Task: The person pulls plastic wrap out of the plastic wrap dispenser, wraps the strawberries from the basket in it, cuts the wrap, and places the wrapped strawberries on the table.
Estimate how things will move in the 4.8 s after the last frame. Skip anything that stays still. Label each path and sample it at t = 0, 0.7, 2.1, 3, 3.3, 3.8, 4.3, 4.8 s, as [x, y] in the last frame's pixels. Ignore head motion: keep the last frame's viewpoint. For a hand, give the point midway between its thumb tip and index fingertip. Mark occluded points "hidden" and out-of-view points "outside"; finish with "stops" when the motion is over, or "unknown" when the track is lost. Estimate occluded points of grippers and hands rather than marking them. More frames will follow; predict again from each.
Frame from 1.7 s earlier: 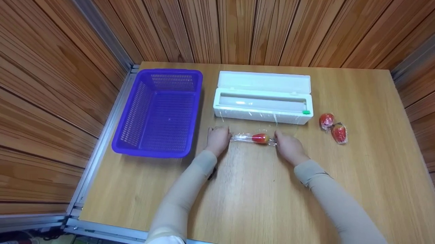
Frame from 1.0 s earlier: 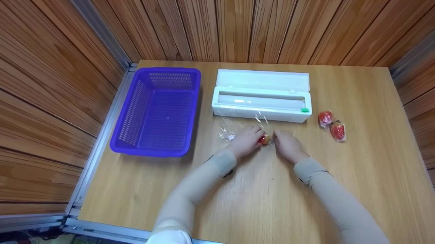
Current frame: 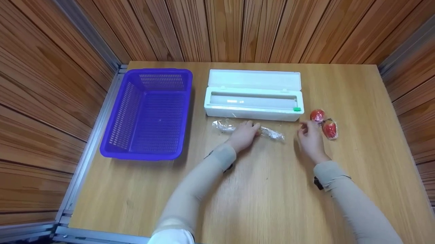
left hand: [262, 132] [262, 125] [299, 107] [298, 111] [293, 111] [289, 109] [288, 109] [262, 110]
right hand: [302, 127] [299, 107] [301, 107] [301, 108] [301, 107] [298, 106] [293, 110] [292, 110]

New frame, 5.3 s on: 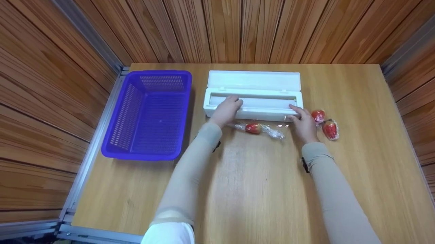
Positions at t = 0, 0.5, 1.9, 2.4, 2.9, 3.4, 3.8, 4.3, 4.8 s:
strawberry in clear plastic wrap: [254, 128] [254, 128] [254, 128] [256, 125] [257, 127] [257, 142] [257, 156] [260, 170] [261, 164]
left hand: [245, 108] [231, 110] [238, 113] [261, 127] [265, 131] [265, 145] [265, 162] [266, 166] [264, 158]
right hand: [292, 110] [292, 110] [292, 110] [292, 110] [292, 110] [294, 117] [297, 139] [272, 173] [268, 165]

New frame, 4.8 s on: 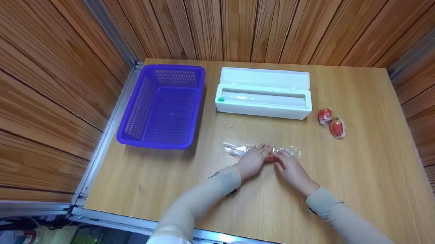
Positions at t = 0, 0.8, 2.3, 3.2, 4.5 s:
strawberry in clear plastic wrap: [270, 157] [267, 151] [269, 143] [265, 149] [270, 152]
left hand: [272, 152] [266, 142] [265, 141] [267, 148] [271, 152]
right hand: [276, 159] [271, 150] [272, 144] [270, 151] [279, 150]

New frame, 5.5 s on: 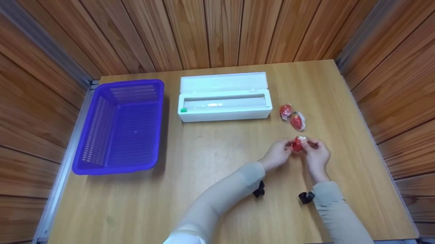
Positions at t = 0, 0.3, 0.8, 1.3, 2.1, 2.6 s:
strawberry in clear plastic wrap: [298, 144] [314, 137] [312, 132] [313, 128] stops
left hand: [297, 144] [315, 143] [314, 142] [317, 141] [317, 141] [288, 156]
right hand: [306, 139] [323, 133] [318, 129] [318, 125] [321, 122] [322, 121]

